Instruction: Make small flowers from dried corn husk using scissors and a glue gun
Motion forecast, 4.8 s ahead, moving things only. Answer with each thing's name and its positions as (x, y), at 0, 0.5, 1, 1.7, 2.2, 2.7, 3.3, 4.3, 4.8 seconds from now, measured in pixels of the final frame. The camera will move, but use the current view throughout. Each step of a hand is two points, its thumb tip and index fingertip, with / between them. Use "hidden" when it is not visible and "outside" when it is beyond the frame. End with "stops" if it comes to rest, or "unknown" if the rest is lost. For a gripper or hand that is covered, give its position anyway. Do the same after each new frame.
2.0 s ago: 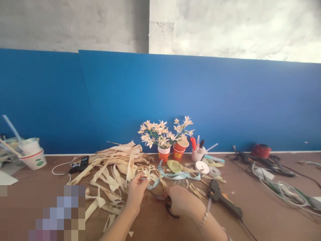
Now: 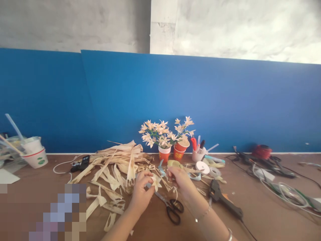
small corn husk flower: (156, 182) (161, 191) (155, 179) (156, 181) (176, 159) (191, 153) (181, 154) (173, 163) (161, 166)
light blue tape strip: (149, 185) (157, 180) (147, 184) (149, 186) (155, 183) (157, 182) (151, 186) stops
left hand: (152, 185)/(154, 188) (158, 188)/(160, 192) (150, 182)/(152, 185) (153, 184)/(155, 185) (149, 177)/(149, 182) (158, 186)/(158, 190) outside/(173, 235) (67, 165)/(60, 173) (130, 165)/(127, 166)
right hand: (165, 169)/(167, 177) (161, 184)/(162, 184) (164, 171)/(164, 173) (161, 179)/(162, 181) (182, 160)/(180, 161) (193, 155)/(190, 157) (184, 156)/(182, 158) (182, 160)/(179, 161) (165, 165)/(162, 166)

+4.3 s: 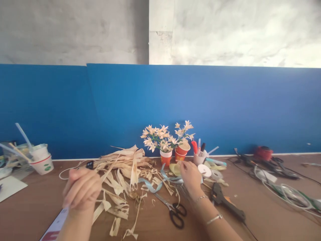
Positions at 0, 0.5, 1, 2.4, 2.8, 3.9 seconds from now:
black-handled scissors: (172, 209) (172, 209) (170, 209) (176, 194) (172, 216) (164, 207)
small corn husk flower: (175, 167) (163, 170) hidden hidden hidden hidden
tapered corn husk piece: (134, 171) (134, 171) (136, 169) (126, 198) (127, 198) (141, 196)
left hand: (75, 171)/(70, 178) (133, 169)/(130, 171) (136, 168)/(135, 171) (138, 182)/(137, 188) (139, 182)/(141, 187) (152, 187)/(154, 193)
right hand: (184, 164)/(181, 164) (167, 169)/(165, 170) (182, 223)/(172, 208) (175, 198)/(170, 187) (164, 221)/(166, 208) (154, 208)/(161, 208)

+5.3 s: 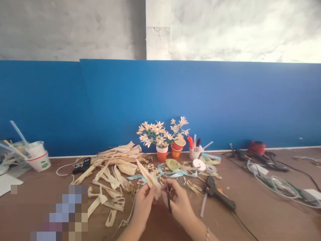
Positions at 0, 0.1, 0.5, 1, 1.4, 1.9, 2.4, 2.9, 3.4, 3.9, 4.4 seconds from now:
black-handled scissors: (169, 195) (171, 190) (170, 188) (164, 191) (164, 193) (165, 192) (165, 192) (166, 193) (166, 194) stops
tapered corn husk piece: (149, 179) (149, 179) (151, 183) (146, 167) (149, 170) (149, 168) stops
left hand: (158, 185)/(159, 188) (158, 185)/(158, 187) (163, 189)/(161, 187) (154, 171)/(153, 173) (157, 174)/(156, 174) (157, 173)/(157, 175) (155, 171)/(157, 172) (154, 170)/(155, 178) (152, 169)/(153, 179) (152, 170)/(154, 177) (153, 169)/(155, 173)
right hand: (163, 194)/(162, 186) (164, 189)/(165, 179) (161, 192)/(164, 184) (159, 194)/(158, 195) (158, 195)/(158, 197) (158, 193)/(159, 196) (158, 193)/(160, 196) (159, 196)/(161, 198) (159, 198)/(161, 199) (159, 199)/(161, 200) (159, 201)/(162, 203)

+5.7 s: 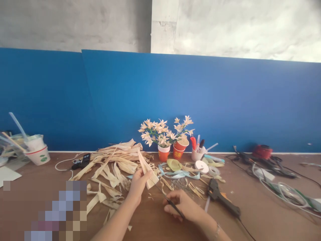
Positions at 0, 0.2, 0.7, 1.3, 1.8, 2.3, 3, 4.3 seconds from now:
right hand: (164, 209)/(164, 208) (165, 208)/(165, 206) (164, 209)/(164, 209) (164, 209)/(164, 209) (164, 209)/(165, 210) (165, 208)/(166, 210) (165, 205)/(165, 207) (159, 205)/(163, 206)

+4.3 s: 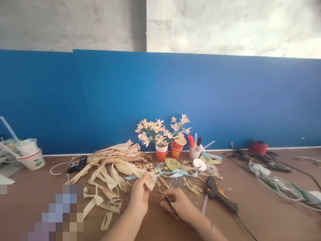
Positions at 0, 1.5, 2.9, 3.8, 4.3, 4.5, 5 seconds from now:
tapered corn husk piece: (140, 174) (148, 171) (149, 173) (141, 172) stops
left hand: (148, 174)/(147, 174) (153, 176)/(153, 175) (153, 176)/(153, 177) (149, 171)/(147, 171) stops
right hand: (158, 205)/(162, 206) (166, 209)/(166, 212) (165, 208)/(167, 212) (164, 208)/(165, 209) (164, 207)/(164, 208) stops

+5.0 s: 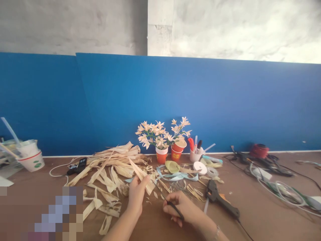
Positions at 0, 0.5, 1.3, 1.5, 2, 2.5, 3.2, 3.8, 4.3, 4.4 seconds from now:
black-handled scissors: (168, 202) (167, 204) (166, 203) (166, 203) (167, 203) (167, 203) (169, 207) stops
right hand: (163, 210)/(164, 210) (161, 213)/(163, 211) (161, 211)/(163, 212) (161, 210)/(163, 213) (162, 211)/(164, 213) (164, 212)/(166, 215) (165, 216)/(166, 217) stops

